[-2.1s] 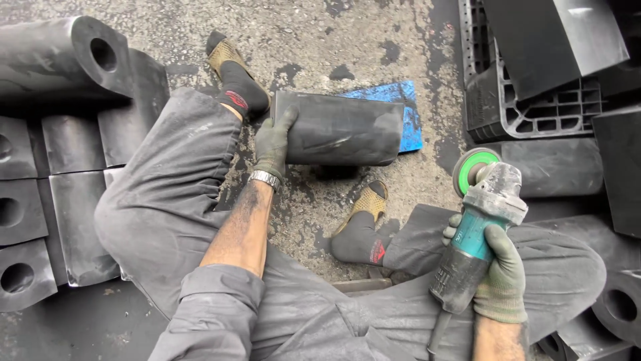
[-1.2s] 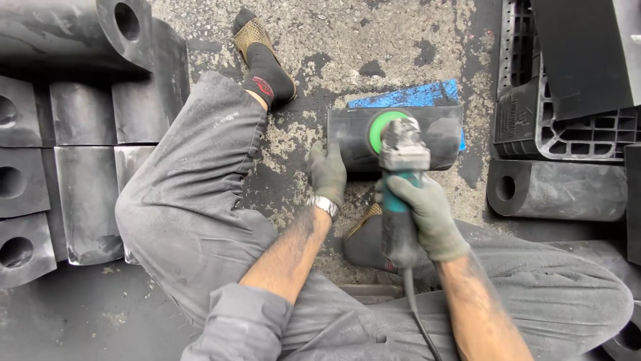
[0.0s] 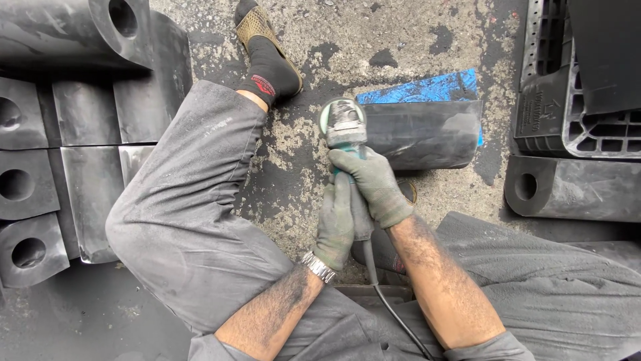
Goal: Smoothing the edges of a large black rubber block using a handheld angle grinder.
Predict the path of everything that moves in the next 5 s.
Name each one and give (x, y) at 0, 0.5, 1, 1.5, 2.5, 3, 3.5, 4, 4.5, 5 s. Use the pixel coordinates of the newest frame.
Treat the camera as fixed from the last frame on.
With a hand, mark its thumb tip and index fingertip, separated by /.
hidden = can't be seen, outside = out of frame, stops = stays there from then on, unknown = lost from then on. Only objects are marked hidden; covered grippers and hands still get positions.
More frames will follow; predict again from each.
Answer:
black rubber block with a hole: (409, 135) (409, 135) (409, 135) (409, 135) (409, 135) (397, 141) (378, 147) (320, 138) (377, 118) (400, 130)
teal angle grinder with green disc: (349, 167) (429, 170) (397, 169) (482, 175) (508, 171) (590, 257) (566, 251) (553, 255) (553, 260) (557, 257)
left hand: (339, 177)/(351, 183) (423, 180)/(412, 192) (392, 183)/(393, 185) (471, 188)/(447, 192) (486, 180)/(465, 184) (469, 173)/(478, 154) (407, 195)/(420, 179) (355, 172)/(322, 160) (428, 133)/(385, 130) (442, 97)/(435, 120)
right hand: (335, 155)/(336, 153) (429, 152)/(419, 153) (390, 155)/(387, 155) (488, 155)/(476, 154) (516, 151)/(499, 151) (627, 247)/(584, 230) (589, 236)/(557, 223) (575, 237)/(548, 224) (574, 246)/(545, 233) (582, 242)/(553, 228)

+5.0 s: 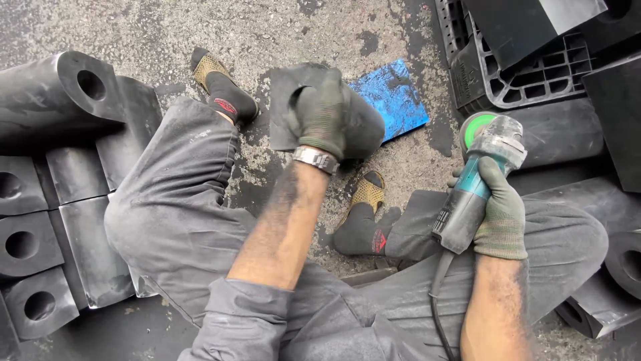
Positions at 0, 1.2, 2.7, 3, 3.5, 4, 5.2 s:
black rubber block with a hole: (325, 112) (342, 106) (350, 117) stops
teal angle grinder with green disc: (477, 182) (473, 182) (404, 229) (401, 228) (406, 219) (416, 214) (387, 213)
left hand: (338, 72)/(344, 94) (397, 125)/(371, 114) (391, 260)/(388, 271) (390, 258)/(389, 271) (394, 255)/(392, 268) (403, 247)/(399, 261) (373, 249)/(384, 256)
right hand: (487, 161)/(470, 160) (484, 161)/(465, 163) (407, 212)/(394, 210) (401, 214)/(392, 212) (406, 210)/(397, 205) (418, 200)/(408, 196) (380, 205)/(376, 199)

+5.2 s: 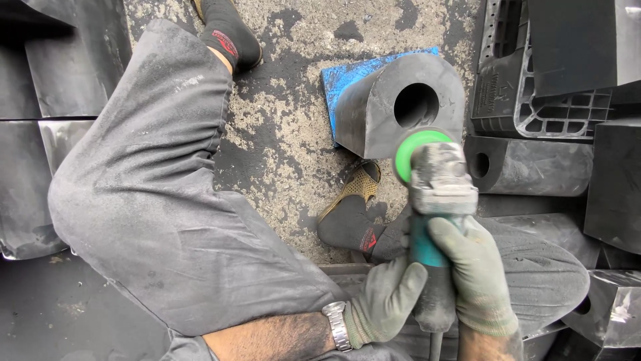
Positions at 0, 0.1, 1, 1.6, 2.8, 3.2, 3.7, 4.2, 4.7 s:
teal angle grinder with green disc: (437, 231) (414, 223) (445, 224) (447, 223) (484, 240) (472, 234) (472, 238) (467, 242) (458, 224)
left hand: (419, 270)/(416, 273) (407, 269)/(409, 270) (429, 259)/(423, 269) (435, 262)/(433, 262) (472, 293)/(441, 273) (465, 287)/(434, 271) (466, 289)/(440, 274) (460, 292)/(437, 277) (459, 274)/(439, 256)
right hand: (437, 223)/(423, 210) (412, 218)/(403, 201) (448, 211)/(431, 201) (448, 210)/(431, 204) (510, 229)/(477, 218) (490, 220)/(459, 216) (483, 226)/(460, 213) (479, 230)/(456, 218) (467, 211)/(444, 203)

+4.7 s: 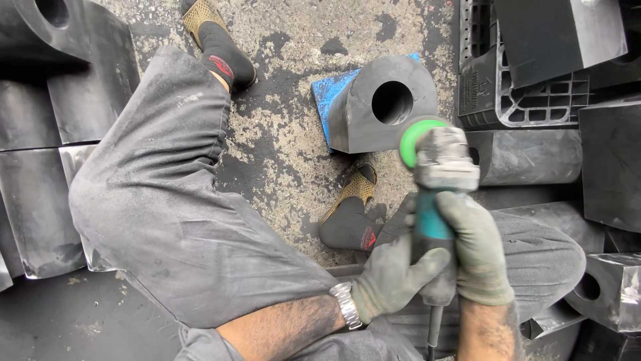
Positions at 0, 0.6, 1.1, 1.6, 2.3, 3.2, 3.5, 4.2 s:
black rubber block with a hole: (384, 104) (398, 103) (397, 115) (399, 122) (396, 122) (395, 124) stops
teal angle grinder with green disc: (439, 211) (500, 238) (438, 240) (443, 231) (431, 235) (451, 222) (421, 220) (457, 230)
left hand: (442, 256)/(426, 244) (399, 104)/(348, 59) (405, 102)/(432, 62) (352, 141)/(404, 82) (354, 132)/(401, 88) (372, 104)/(399, 93) (356, 125)/(394, 80) (378, 108)/(354, 102)
right hand: (444, 196)/(425, 192) (521, 236)/(492, 213) (437, 234)/(423, 229) (443, 221)/(430, 212) (426, 229)/(416, 216) (453, 208)/(438, 200) (415, 212)/(407, 206) (463, 217)/(445, 205)

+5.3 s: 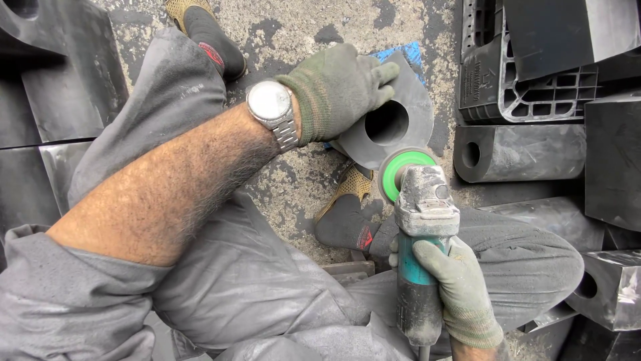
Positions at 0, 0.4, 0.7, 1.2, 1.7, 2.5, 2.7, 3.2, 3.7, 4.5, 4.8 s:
teal angle grinder with green disc: (424, 248) (411, 242) (430, 246) (442, 248) (444, 246) (440, 232) (446, 224) (443, 228) (452, 214) (438, 231) (434, 246)
left hand: (356, 106)/(382, 89) (354, 101)/(389, 85) (369, 102)/(385, 91) (374, 95)/(392, 80) (381, 94)/(392, 71) (362, 99)/(384, 87) (361, 101)/(385, 87) (373, 95)/(389, 86) (358, 100)/(388, 85) (345, 106)/(389, 85) (359, 101)/(389, 87)
right hand: (419, 243)/(404, 237) (404, 239)/(394, 233) (425, 239)/(413, 230) (440, 240)/(426, 231) (443, 238)/(428, 228) (439, 225)/(423, 211) (445, 214)/(430, 205) (442, 218)/(425, 205) (455, 203)/(434, 198) (442, 223)/(420, 217) (435, 240)/(414, 231)

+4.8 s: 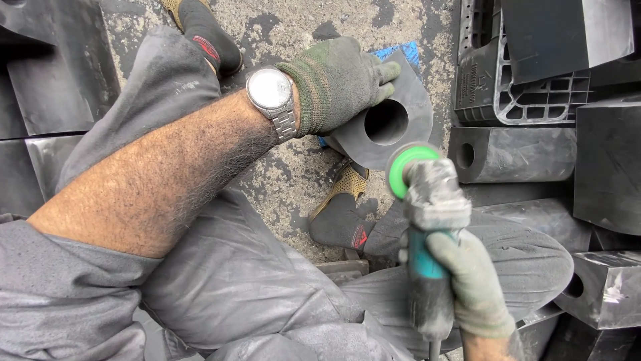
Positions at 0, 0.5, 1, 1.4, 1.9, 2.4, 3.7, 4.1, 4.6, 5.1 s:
teal angle grinder with green disc: (433, 243) (434, 246) (453, 241) (437, 243) (436, 244) (438, 243) (423, 253) (440, 232) (427, 233) (446, 219)
left hand: (359, 99)/(389, 86) (351, 106)/(385, 86) (354, 96)/(389, 82) (367, 96)/(387, 88) (358, 96)/(379, 83) (379, 94)/(386, 78) (374, 103)/(427, 86) (350, 91)/(385, 56) (384, 69)/(381, 46) (364, 78)/(386, 60)
right hand: (435, 237)/(413, 228) (438, 240)/(416, 227) (461, 233)/(440, 222) (438, 235)/(421, 226) (434, 236)/(419, 226) (437, 235)/(425, 224) (421, 248)/(405, 237) (444, 226)/(425, 213) (422, 227)/(410, 212) (448, 210)/(432, 201)

